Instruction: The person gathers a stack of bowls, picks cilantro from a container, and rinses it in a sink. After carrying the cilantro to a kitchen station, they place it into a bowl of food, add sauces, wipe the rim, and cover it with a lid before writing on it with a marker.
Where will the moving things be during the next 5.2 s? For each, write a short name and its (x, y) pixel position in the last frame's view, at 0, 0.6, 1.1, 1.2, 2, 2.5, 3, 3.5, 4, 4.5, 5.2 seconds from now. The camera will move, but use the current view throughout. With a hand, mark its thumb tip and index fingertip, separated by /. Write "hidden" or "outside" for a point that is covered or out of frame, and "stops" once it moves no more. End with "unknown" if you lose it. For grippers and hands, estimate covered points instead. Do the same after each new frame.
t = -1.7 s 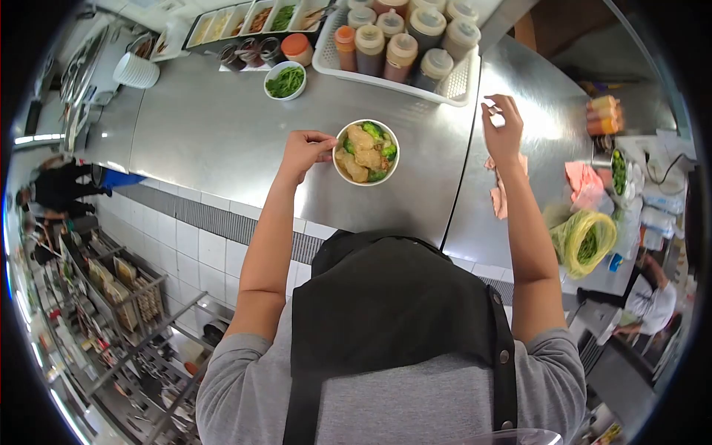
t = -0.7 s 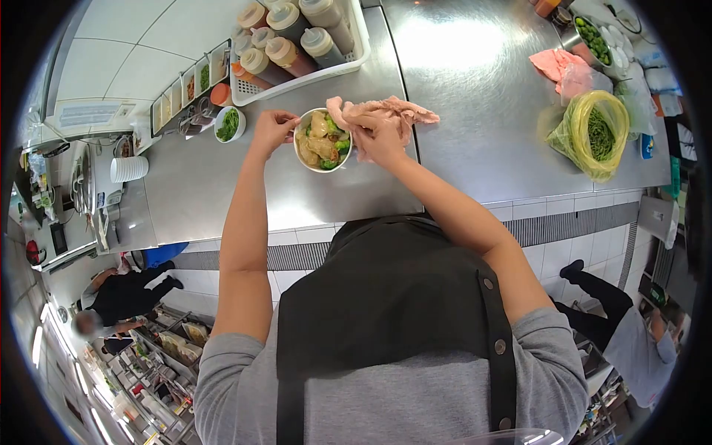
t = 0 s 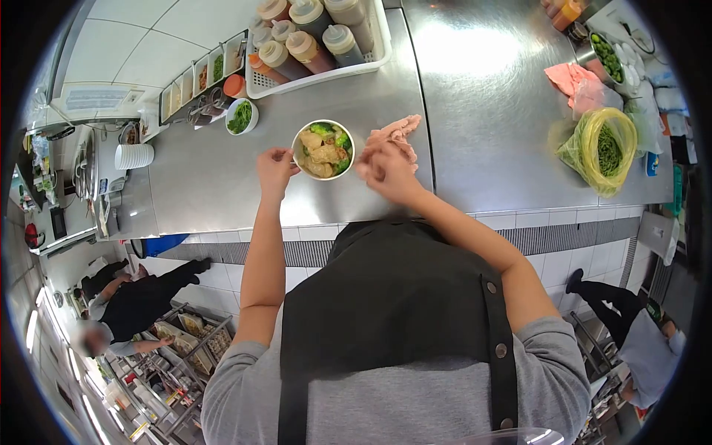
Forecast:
white paper bowl of food: (324, 150) (319, 140) (325, 131) (325, 131) (325, 126) (328, 118) stops
peach wiping cloth: (394, 140) (387, 131) (385, 126) (383, 126) (376, 133) (376, 152) (437, 138) (453, 105) stops
left hand: (292, 150)/(292, 150) (320, 165)/(311, 167) (322, 173)/(324, 164) (296, 151)/(299, 145) (310, 148)/(318, 153) (357, 186)/(354, 168) (433, 132)/(432, 130) (574, 196)/(566, 179) (632, 217)/(632, 197) (642, 213)/(650, 210) (640, 206)/(646, 206)
right hand: (364, 171)/(371, 169) (355, 146)/(351, 138) (363, 156)/(358, 147) (362, 149)/(358, 142) (348, 160)/(349, 142) (370, 184)/(358, 168) (475, 211)/(478, 207) (555, 249)/(557, 246) (547, 287)/(546, 287) (624, 191)/(621, 194) (627, 203)/(626, 205)

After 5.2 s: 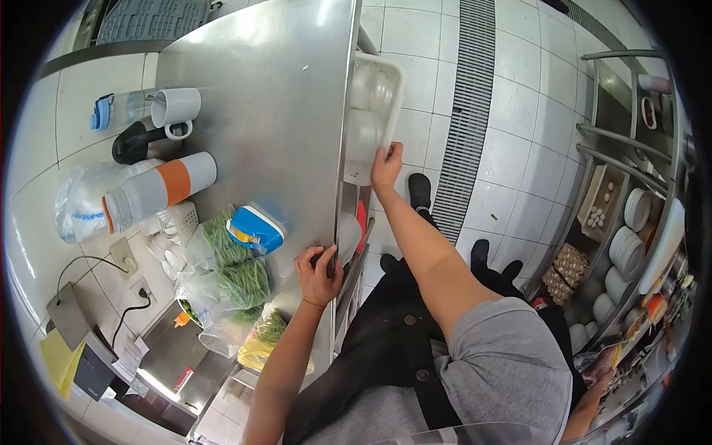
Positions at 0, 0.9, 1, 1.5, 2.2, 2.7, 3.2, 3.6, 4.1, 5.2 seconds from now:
clear plastic lid: hidden hidden hidden (363, 128) (211, 332) (276, 435) (283, 408) (290, 414) stops
left hand: (337, 262)/(333, 247) (337, 262)/(333, 247) (337, 262)/(334, 247) (337, 262)/(332, 247) (335, 311)/(324, 297) (299, 417)/(298, 416) (282, 416)/(284, 404) (292, 420)/(290, 407) (292, 412)/(291, 409) (288, 413)/(282, 414)
right hand: (378, 147)/(385, 145) (361, 148)/(373, 134) (362, 147)/(372, 133) (356, 140)/(371, 131) (251, 341)/(252, 349) (288, 436)/(283, 436) (286, 410)/(284, 408) (299, 414)/(294, 416) (300, 417)/(284, 416) (296, 414)/(280, 415)

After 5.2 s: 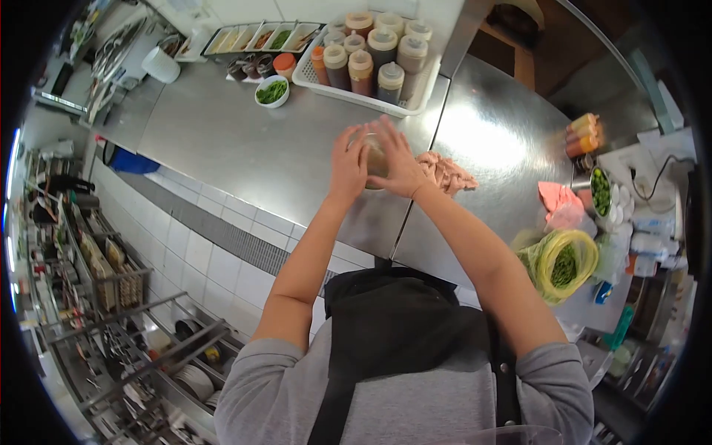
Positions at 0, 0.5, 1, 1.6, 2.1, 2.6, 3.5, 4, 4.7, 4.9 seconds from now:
white paper bowl of food: (372, 159) (387, 162) (376, 163) stops
clear plastic lid: (372, 156) (388, 161) (375, 161) stops
blue tape dispenser: (602, 293) (602, 293) (602, 293) (605, 290) (618, 242) (523, 194) stops
white paper order ticket: hidden hidden hidden hidden hidden hidden (658, 254) (619, 362) (521, 417) (476, 404)
white paper order ticket: hidden hidden hidden hidden hidden hidden (637, 303) (571, 389) outside hidden
white paper order ticket: hidden hidden hidden hidden hidden hidden (653, 283) (596, 374) outside outside
left hand: (369, 151)/(366, 130) (406, 181)/(416, 153) (533, 219)/(535, 199) (549, 244)/(555, 232) (544, 261)/(550, 250) (513, 234)/(513, 225) (661, 285)/(666, 254) (610, 373)/(602, 384) (512, 421)/(506, 422) (472, 405)/(467, 402)
right hand: (368, 177)/(374, 129) (477, 207)/(495, 183) (590, 240)/(596, 236) (606, 286)/(608, 296) (618, 250)/(620, 249) (622, 179)/(630, 175) (640, 309)/(656, 300) (567, 395)/(584, 386) outside unknown

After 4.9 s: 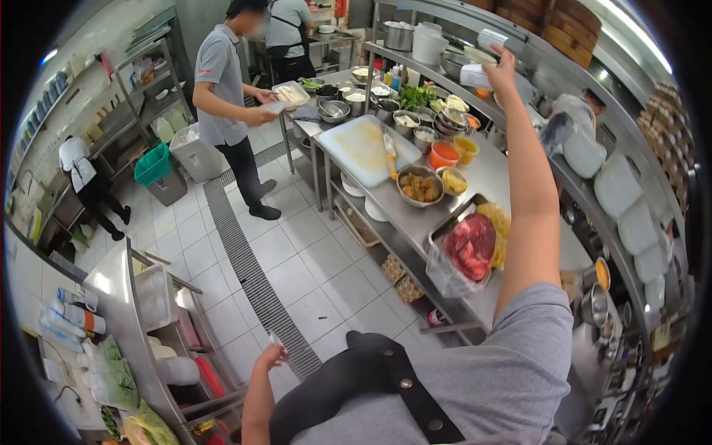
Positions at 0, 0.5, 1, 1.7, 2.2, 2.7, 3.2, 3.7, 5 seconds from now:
white paper order ticket: (276, 340) (259, 419) (290, 401) outside hidden hidden hidden hidden hidden
white paper order ticket: (475, 76) (479, 55) (432, 360) hidden hidden hidden hidden hidden hidden
left hand: (280, 345)/(286, 349) (284, 399)/(286, 401) (296, 404)/(292, 404) outside unknown
right hand: (483, 67)/(491, 45) (490, 36)/(498, 32) (311, 312)/(295, 308) unknown

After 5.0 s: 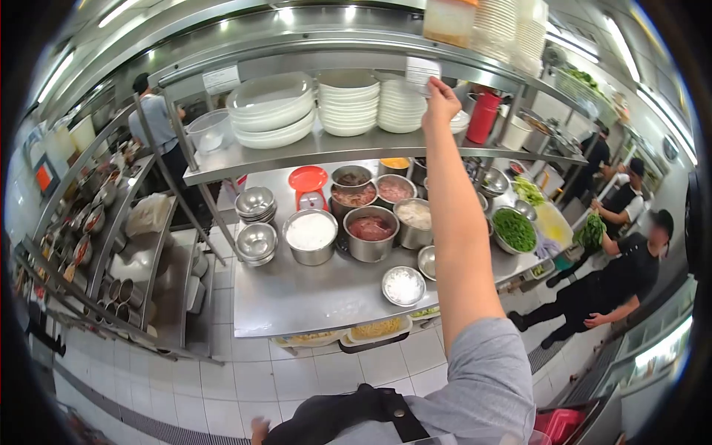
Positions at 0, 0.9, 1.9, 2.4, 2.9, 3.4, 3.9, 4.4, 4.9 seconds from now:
left hand: (275, 419)/(272, 414) (207, 443)/(201, 439) unknown
right hand: (430, 81)/(433, 77) (245, 389)/(242, 382) (84, 396)/(83, 395) (102, 390)/(104, 387) unknown

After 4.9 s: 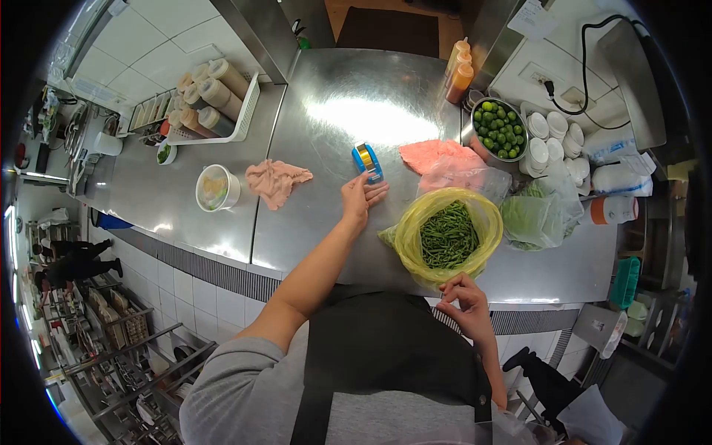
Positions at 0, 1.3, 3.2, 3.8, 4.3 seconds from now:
white paper bowl of food: (217, 188) (217, 188) (315, 240) (387, 267) (387, 267)
clear plastic lid: (214, 187) (214, 187) (314, 241) (387, 266) (387, 266)
strip of clear tape: (409, 237) (178, 188) hidden hidden hidden
left hand: (373, 176)/(375, 175) (174, 183)/(169, 180) (292, 223)/(297, 216) (296, 203)/(293, 192) (432, 244)/(436, 209)
right hand: (435, 309)/(442, 308) (235, 191)/(250, 192) (619, 158)/(631, 159) (659, 147)/(665, 123) (488, 239)/(497, 235)

